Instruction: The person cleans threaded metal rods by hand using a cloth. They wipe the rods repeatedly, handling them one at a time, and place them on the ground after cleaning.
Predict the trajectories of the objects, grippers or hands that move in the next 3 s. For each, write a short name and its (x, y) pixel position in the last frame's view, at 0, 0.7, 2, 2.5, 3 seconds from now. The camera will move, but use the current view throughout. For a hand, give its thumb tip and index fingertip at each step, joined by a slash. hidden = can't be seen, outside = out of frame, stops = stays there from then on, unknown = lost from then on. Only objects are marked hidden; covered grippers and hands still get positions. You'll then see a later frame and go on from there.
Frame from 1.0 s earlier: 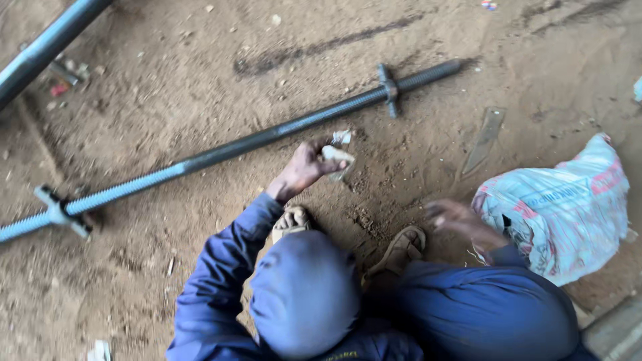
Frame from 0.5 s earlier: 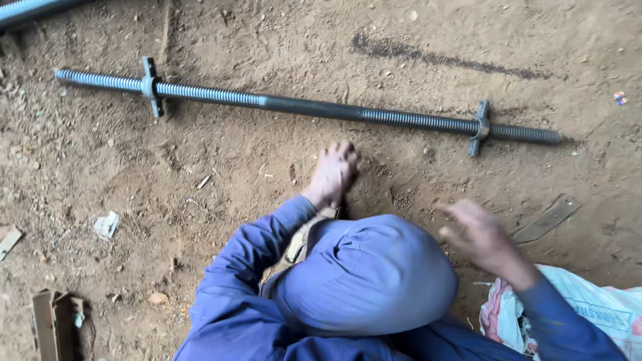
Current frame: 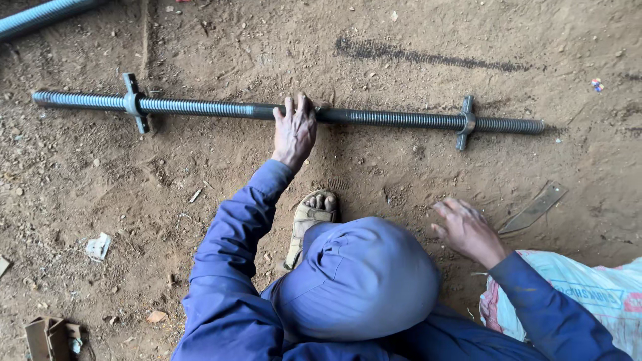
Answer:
threaded metal rod with two wing nuts: (291, 113) (288, 114) outside stops
small dirty cloth: hidden (322, 98) (268, 54) (407, 129) hidden
left hand: (312, 119)/(307, 99) (318, 115)/(312, 116) (257, 56)/(255, 58) (405, 135)/(412, 124) (422, 129)/(417, 124)
right hand: (435, 228)/(436, 207) (431, 231)/(431, 211) (439, 217)/(438, 196) (579, 82)/(599, 65) (577, 105)/(600, 81)

